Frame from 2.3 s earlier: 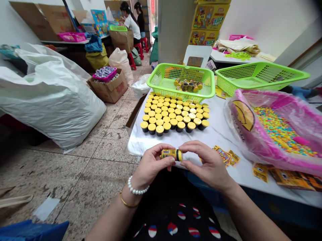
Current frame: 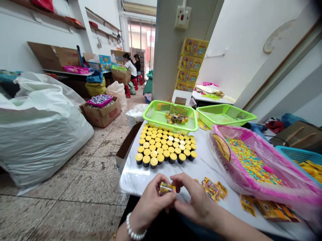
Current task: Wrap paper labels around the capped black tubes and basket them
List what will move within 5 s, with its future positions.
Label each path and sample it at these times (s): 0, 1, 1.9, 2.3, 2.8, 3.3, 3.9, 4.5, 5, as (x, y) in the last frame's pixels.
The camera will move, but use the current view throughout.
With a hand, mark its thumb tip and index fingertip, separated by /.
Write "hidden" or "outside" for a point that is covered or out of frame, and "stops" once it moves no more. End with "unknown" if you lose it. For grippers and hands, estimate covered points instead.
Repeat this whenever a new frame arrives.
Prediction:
black tube with yellow cap: (169, 189) (184, 118) hidden hidden hidden hidden hidden hidden hidden
yellow printed label sleeve: (166, 189) (182, 118) hidden hidden hidden hidden hidden hidden hidden
yellow printed label sleeve: hidden (197, 185) (179, 176) (181, 177) (178, 183) (180, 185) (184, 192) (175, 193) (173, 195)
left hand: (179, 193)/(171, 186) (174, 180)/(171, 181) (180, 174)/(175, 179) (172, 177)/(172, 180) (175, 178)/(170, 178) (176, 178)/(174, 185) (184, 189)/(180, 176) (178, 196)/(176, 201) (168, 198)/(167, 205)
right hand: (179, 197)/(172, 181) (190, 119)/(190, 118) (181, 178)/(179, 161) (180, 175)/(181, 181) (177, 183)/(181, 188) (183, 183)/(183, 186) (192, 179)/(190, 173) (181, 187)/(177, 179) (171, 192)/(174, 195)

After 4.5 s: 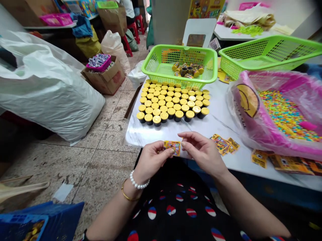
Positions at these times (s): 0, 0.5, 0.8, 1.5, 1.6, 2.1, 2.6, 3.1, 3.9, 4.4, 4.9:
black tube with yellow cap: (157, 120) (157, 120) (157, 120) (157, 120) (157, 120) (157, 120) (157, 120) (157, 120) (158, 138) (161, 142) (162, 152)
yellow printed label sleeve: (173, 148) (171, 149) (167, 149) (163, 149) (162, 150) (162, 150) (159, 147) (150, 152) (146, 145) (152, 145) (154, 152)
left hand: (177, 150)/(175, 154) (165, 152)/(165, 157) (167, 153)/(165, 153) (163, 153)/(164, 153) (161, 152)/(162, 153) (159, 151)/(160, 153) (159, 151)/(160, 150) (148, 149)/(150, 152) (145, 144)/(146, 146) (146, 146)/(147, 143) (164, 159)/(162, 146)
right hand: (181, 143)/(178, 135) (169, 146)/(173, 149) (166, 147)/(169, 150) (164, 145)/(164, 150) (164, 145)/(165, 150) (165, 147)/(165, 151) (163, 148)/(161, 150) (158, 128)/(158, 120) (159, 141)/(164, 132) (162, 150)/(166, 139) (171, 154)/(165, 150)

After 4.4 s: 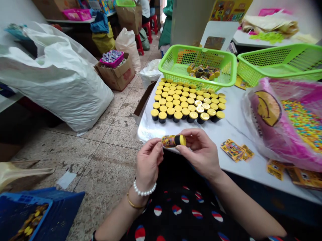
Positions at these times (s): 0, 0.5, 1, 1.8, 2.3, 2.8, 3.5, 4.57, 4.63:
black tube with yellow cap: (178, 140) (177, 149) (181, 148) (183, 146) (189, 151) (189, 151) (194, 140) (221, 55) hidden
yellow printed label sleeve: (169, 141) (172, 148) (179, 146) (182, 146) (185, 148) (184, 148) (192, 138) (219, 57) hidden
left hand: (162, 142)/(162, 140) (179, 157)/(177, 144) (183, 151)/(182, 142) (188, 150)/(190, 145) (194, 150)/(192, 149) (194, 145)/(191, 150) (205, 152)/(199, 134) (198, 143)/(191, 133) (196, 142)/(191, 134)
right hand: (178, 147)/(184, 136) (187, 153)/(182, 148) (189, 154)/(188, 147) (188, 152)/(187, 146) (190, 155)/(187, 146) (193, 149)/(192, 147) (201, 145)/(198, 136) (224, 76)/(223, 67) (216, 93)/(212, 88)

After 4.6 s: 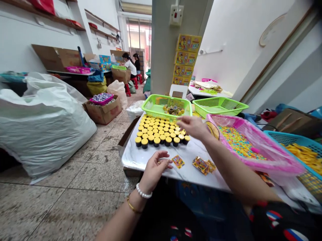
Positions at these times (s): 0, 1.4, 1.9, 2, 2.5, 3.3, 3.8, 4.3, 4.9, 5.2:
yellow printed label sleeve: (178, 161) (171, 158) (161, 166) (165, 169) (167, 163) (165, 166) (164, 167) (158, 170) (146, 170) (148, 173)
left hand: (170, 159)/(167, 154) (168, 163)/(164, 161) (160, 165)/(158, 170) (162, 166)/(160, 172) (165, 166)/(162, 166) (153, 160)/(151, 159) (157, 170)/(156, 171) (155, 172)/(156, 173) (150, 172)/(150, 173) (146, 173)/(148, 174)
right hand: (178, 123)/(176, 121) (170, 159)/(169, 153) (172, 155)/(168, 158) (167, 161)/(165, 165) (168, 157)/(170, 156) (163, 165)/(164, 171) (164, 166)/(163, 170) (161, 172)/(160, 171) (151, 166)/(153, 172) (157, 147)/(158, 143)

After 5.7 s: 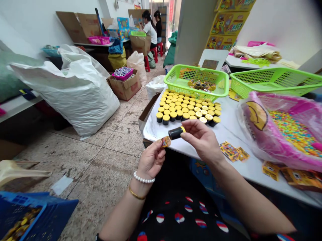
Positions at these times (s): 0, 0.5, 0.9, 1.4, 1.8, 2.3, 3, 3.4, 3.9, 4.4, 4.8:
black tube with yellow cap: (177, 133) (179, 140) (180, 142) (183, 146) (184, 146) (208, 120) (203, 122) (206, 120) (204, 122) (203, 125) (197, 123)
yellow printed label sleeve: (166, 142) (169, 142) (171, 142) (178, 145) (179, 145) (204, 119) (201, 121) (203, 119) (202, 122) (201, 124) (195, 122)
left hand: (164, 141)/(165, 141) (167, 138)/(167, 141) (169, 140)/(167, 140) (181, 150)/(179, 142) (186, 148)/(183, 139) (211, 126)/(207, 119) (206, 125)/(204, 122) (208, 124)/(205, 114) (208, 123)/(205, 122) (208, 124)/(204, 123) (205, 124)/(202, 124)
right hand: (179, 133)/(181, 125) (181, 141)/(185, 136) (182, 145)/(184, 140) (190, 153)/(187, 145) (193, 150)/(188, 143) (215, 128)/(217, 120) (209, 126)/(209, 121) (208, 125)/(209, 119) (209, 127)/(207, 122) (205, 129)/(207, 127) (202, 130)/(202, 124)

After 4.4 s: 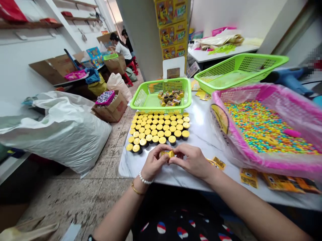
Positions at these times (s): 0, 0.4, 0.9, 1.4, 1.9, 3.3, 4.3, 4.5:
black tube with yellow cap: (168, 155) (162, 155) (165, 157) (167, 154) (168, 156) hidden hidden hidden
yellow printed label sleeve: (166, 154) (159, 154) (162, 156) (166, 154) (167, 156) hidden hidden hidden
yellow printed label sleeve: hidden hidden hidden hidden hidden (203, 165) (160, 179) (157, 183)
left hand: (170, 155)/(171, 150) (167, 156)/(168, 153) (168, 156)/(166, 154) (171, 156)/(168, 151) (172, 159)/(171, 151) (139, 171)/(141, 170) (157, 178)/(157, 183) (155, 182)/(156, 183)
right hand: (170, 160)/(173, 155) (168, 162)/(166, 155) (170, 162)/(168, 154) (170, 156)/(169, 149) (172, 154)/(172, 150) (202, 161)/(208, 160) (162, 169)/(163, 169) (158, 181)/(159, 184)

